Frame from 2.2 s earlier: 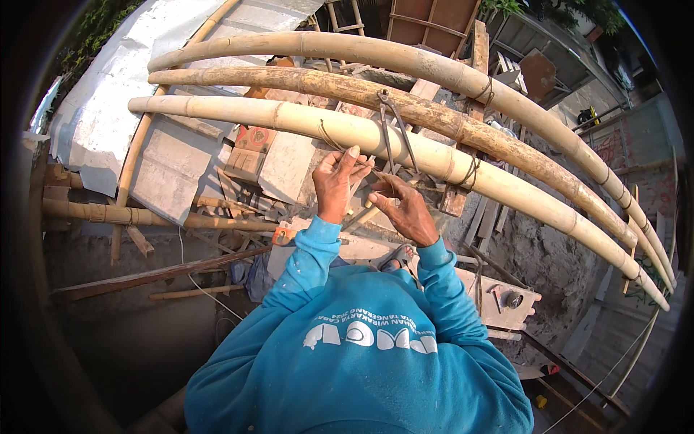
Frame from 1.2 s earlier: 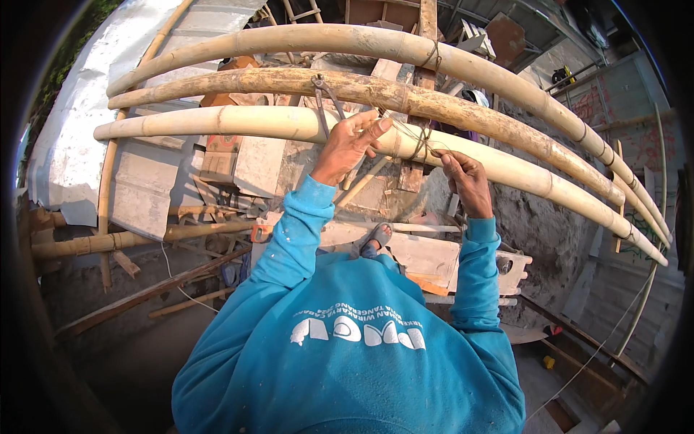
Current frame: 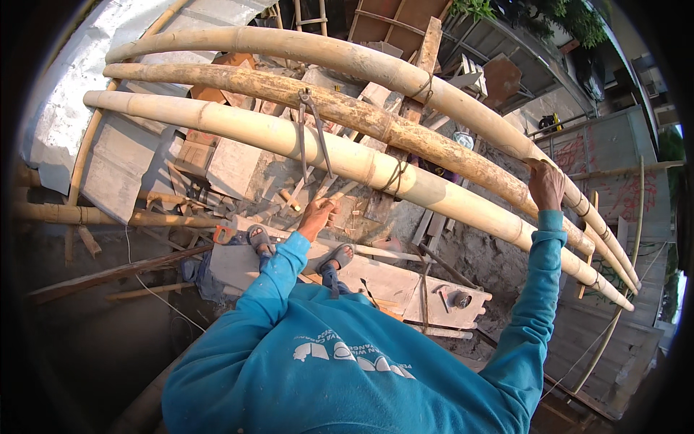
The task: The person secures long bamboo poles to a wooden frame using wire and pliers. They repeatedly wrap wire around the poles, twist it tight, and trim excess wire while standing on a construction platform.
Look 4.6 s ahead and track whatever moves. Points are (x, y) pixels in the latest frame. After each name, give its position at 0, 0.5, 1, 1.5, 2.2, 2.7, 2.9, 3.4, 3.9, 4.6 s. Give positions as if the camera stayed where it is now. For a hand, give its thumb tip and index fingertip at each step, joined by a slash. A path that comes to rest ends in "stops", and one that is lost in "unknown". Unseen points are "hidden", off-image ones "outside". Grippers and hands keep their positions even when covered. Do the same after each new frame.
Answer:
long-handled metal pliers: (311, 130) (311, 130) (311, 130) (311, 130) (314, 121) (324, 102) stops
thin tie wire strands: hidden hidden hidden hidden hidden hidden hidden hidden (379, 148) (400, 151)
left hand: (337, 200)/(340, 203) (353, 152)/(353, 154) (334, 149)/(339, 152) (332, 146)/(340, 150) (341, 177)/(331, 175) (374, 147)/(362, 143) (363, 147)/(350, 146) (363, 147)/(347, 141) (375, 147)/(363, 144) (396, 151)/(400, 145)
right hand: (533, 168)/(526, 162) (454, 138)/(441, 136) (449, 139)/(443, 136) (446, 138)/(443, 136) (440, 127)/(440, 124) (440, 117)/(442, 114) (440, 118)/(442, 116) (438, 115)/(441, 112) (435, 116)/(437, 114) (427, 124)/(426, 117)

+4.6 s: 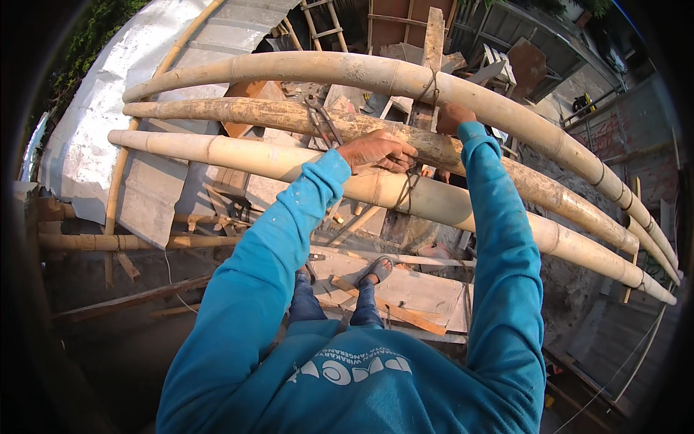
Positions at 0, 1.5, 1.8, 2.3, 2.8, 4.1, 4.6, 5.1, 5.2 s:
long-handled metal pliers: (324, 123) (331, 130) (337, 130) (431, 275) (413, 289) (427, 280) (428, 268) (457, 281) (466, 283)
left hand: (406, 165)/(413, 155) (348, 143)/(312, 128) (344, 163)/(330, 139) (390, 179)/(390, 166) (398, 152)/(369, 154) (393, 152)/(363, 160) (396, 153)/(371, 159) (393, 151)/(373, 163) (394, 147)/(379, 155)
right hand: (443, 127)/(443, 119) (477, 187)/(473, 178) (438, 226)/(434, 215) (444, 265)/(434, 254) (424, 278)/(417, 274) (422, 269)/(419, 274) (429, 263)/(433, 265) (450, 280)/(450, 282) (462, 285)/(463, 286)

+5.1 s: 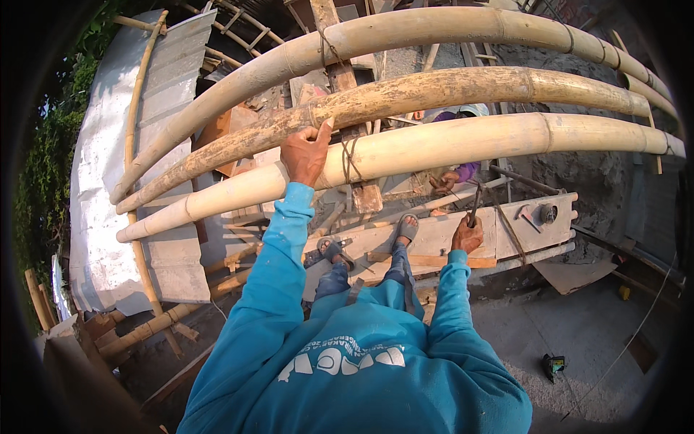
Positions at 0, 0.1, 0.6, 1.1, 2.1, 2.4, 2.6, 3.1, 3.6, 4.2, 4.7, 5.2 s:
long-handled metal pliers: (474, 214) (480, 215) (423, 211) (443, 91) (455, 101) stops
thin tie wire strands: hidden hidden (423, 207) (319, 193) (363, 88) (416, 40) (441, 20) (453, 25) (447, 34) (366, 93) (358, 95) (339, 99)
left hand: (331, 124)/(322, 143) (326, 122)/(320, 134) (430, 220)/(435, 203) (322, 220)/(335, 209) (304, 136)/(308, 138) (341, 185)/(342, 191) (355, 157)/(352, 152) (343, 147)/(348, 146) (336, 144)/(348, 141) (342, 141)/(353, 135) (339, 154)/(351, 148) (345, 129)/(332, 128)
right hand: (466, 216)/(468, 217) (476, 219)/(478, 218) (453, 221)/(451, 204) (454, 106)/(460, 80) (477, 54)/(466, 53) (438, 39)/(430, 44) (414, 58)/(405, 66) (408, 68)/(405, 69) (403, 71)/(403, 72) (354, 141)/(335, 88) (345, 119)/(343, 83) (344, 119)/(337, 83)

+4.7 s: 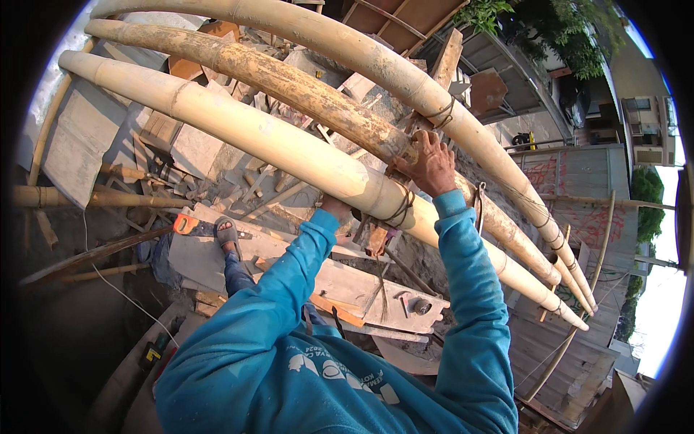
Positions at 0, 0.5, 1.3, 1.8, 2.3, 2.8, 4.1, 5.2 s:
thin tie wire strands: (412, 152) (406, 146) (416, 156) (429, 161) (416, 152) (422, 157) (398, 156) (387, 155)
left hand: (345, 173)/(355, 176) (392, 170)/(380, 158) (401, 163)/(391, 162) (406, 169)/(396, 166) (438, 137)/(434, 136) (438, 146)/(436, 143) (429, 140)/(428, 136) (432, 144)/(431, 140)
right hand: (396, 162)/(419, 138) (393, 160)/(411, 132) (442, 144)/(440, 144) (462, 154)/(459, 151) (437, 175)/(435, 175) (446, 169)/(439, 161) (391, 176)/(381, 165) (341, 125)/(339, 125)

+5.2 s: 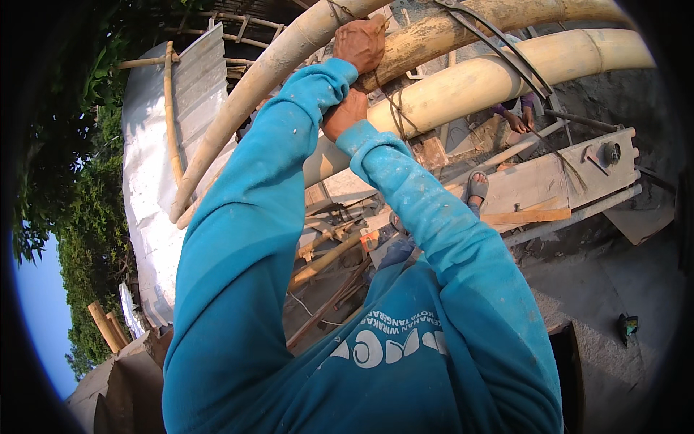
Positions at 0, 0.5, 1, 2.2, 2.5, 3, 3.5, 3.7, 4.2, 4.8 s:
thin tie wire strands: (376, 78) (376, 81) (377, 85) (374, 95) (378, 92) (377, 90) (381, 89) (382, 88) (384, 75) (389, 50)
left hand: (385, 27)/(382, 25) (380, 27)/(381, 20) (382, 29)/(380, 28) (385, 30)/(383, 28) (379, 29)/(378, 32) (381, 29)/(383, 33) (384, 30)/(385, 36) (384, 27)/(385, 39) (381, 22)/(381, 29) (379, 14)/(381, 19)
right hand: (325, 107)/(327, 107) (340, 114)/(342, 117) (431, 140)/(425, 136) (323, 111)/(319, 106) (385, 69)/(381, 64) (432, 19)/(429, 15) (436, 25)/(434, 21) (454, 52)/(452, 48) (445, 60)/(443, 58) (396, 25)/(396, 21)

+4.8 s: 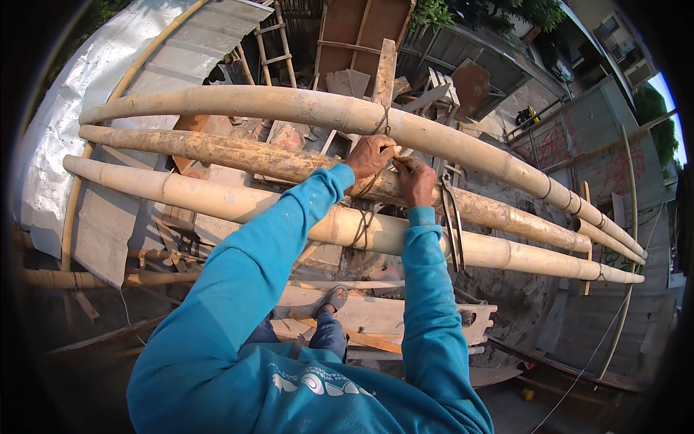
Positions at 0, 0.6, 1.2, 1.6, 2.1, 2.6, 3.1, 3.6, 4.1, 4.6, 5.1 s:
long-handled metal pliers: (452, 219) (452, 219) (452, 219) (452, 219) (452, 219) (452, 219) (453, 209) (469, 208) (452, 157) (440, 151) (432, 157)
left hand: (398, 151)/(393, 153) (399, 156)/(399, 154) (375, 179)/(390, 168) (378, 194)/(395, 169) (379, 194)/(393, 168) (378, 193)/(392, 171) (377, 192)/(393, 166) (381, 192)/(395, 167) (379, 191)/(394, 165) (381, 193)/(396, 166) (380, 191)/(391, 170)
right hand: (396, 165)/(398, 162) (394, 178)/(389, 168) (391, 166)/(379, 163) (389, 165)/(389, 164) (414, 163)/(407, 142) (397, 169)/(387, 163) (443, 220)/(466, 211) (464, 206)/(456, 207) (481, 170)/(452, 142) (470, 161)/(442, 136) (457, 147)/(453, 140)

